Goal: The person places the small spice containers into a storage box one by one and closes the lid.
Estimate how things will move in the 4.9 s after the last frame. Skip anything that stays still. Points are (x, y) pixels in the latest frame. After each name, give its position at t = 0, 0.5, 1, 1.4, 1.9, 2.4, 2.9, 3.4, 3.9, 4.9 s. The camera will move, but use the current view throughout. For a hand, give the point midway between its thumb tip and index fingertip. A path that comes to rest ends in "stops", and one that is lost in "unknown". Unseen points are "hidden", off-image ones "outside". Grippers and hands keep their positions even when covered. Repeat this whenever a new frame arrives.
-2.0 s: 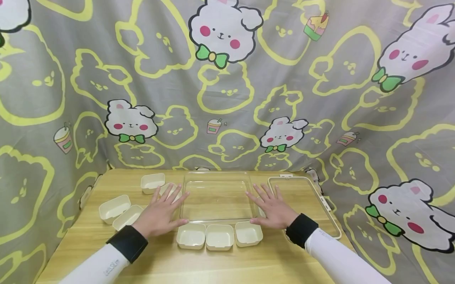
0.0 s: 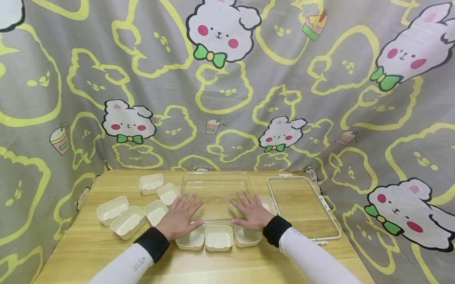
left hand: (202, 213) (203, 215) (198, 219) (196, 222) (193, 223) (191, 225) (189, 226) (183, 217) (165, 210) (136, 222)

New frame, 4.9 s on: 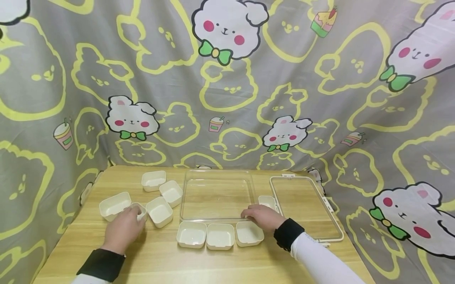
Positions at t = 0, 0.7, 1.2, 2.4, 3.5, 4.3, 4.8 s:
small cream plastic container: (132, 214) (132, 214) (132, 213) (145, 192) (192, 179) (200, 189) (199, 192)
left hand: (138, 219) (137, 225) (136, 223) (151, 201) (194, 188) (199, 197) (195, 201)

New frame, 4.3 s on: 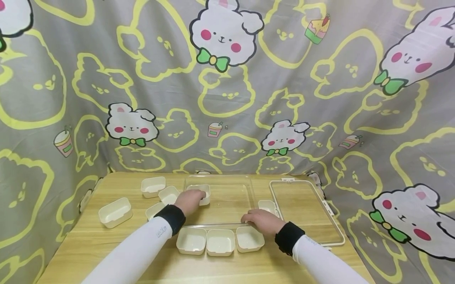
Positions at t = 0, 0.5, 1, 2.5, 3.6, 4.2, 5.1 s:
small cream plastic container: (199, 195) (199, 197) (198, 194) (197, 185) stops
left hand: (199, 202) (195, 206) (193, 203) (196, 194) (200, 190) (188, 188) (165, 220)

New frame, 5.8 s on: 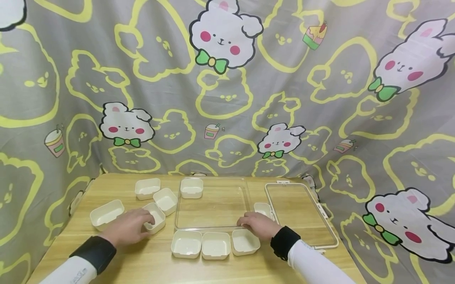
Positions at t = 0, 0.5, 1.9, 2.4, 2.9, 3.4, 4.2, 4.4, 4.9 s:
small cream plastic container: (154, 218) (154, 217) (150, 219) (154, 206) (175, 196) (186, 196) (194, 205) stops
left hand: (151, 233) (146, 233) (147, 232) (151, 217) (173, 207) (185, 206) (194, 213) stops

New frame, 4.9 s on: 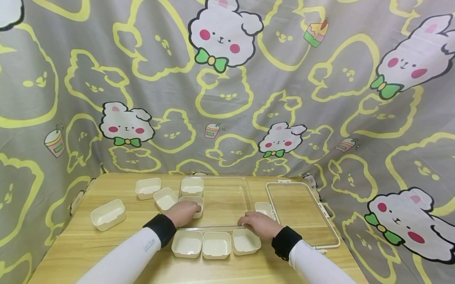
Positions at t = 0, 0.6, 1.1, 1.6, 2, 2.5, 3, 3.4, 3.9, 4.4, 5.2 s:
left hand: (192, 215) (192, 212) (192, 210) (193, 211) (193, 209) (184, 204) (165, 203) (146, 205) (127, 212) (118, 218) (115, 220)

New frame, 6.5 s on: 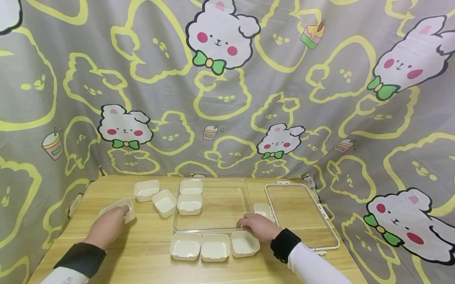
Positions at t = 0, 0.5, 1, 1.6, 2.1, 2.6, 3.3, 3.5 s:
small cream plastic container: (117, 211) (132, 206) (150, 205) (177, 207) (186, 214) (188, 217) stops
left hand: (122, 219) (135, 214) (154, 214) (178, 217) (188, 223) (190, 226) stops

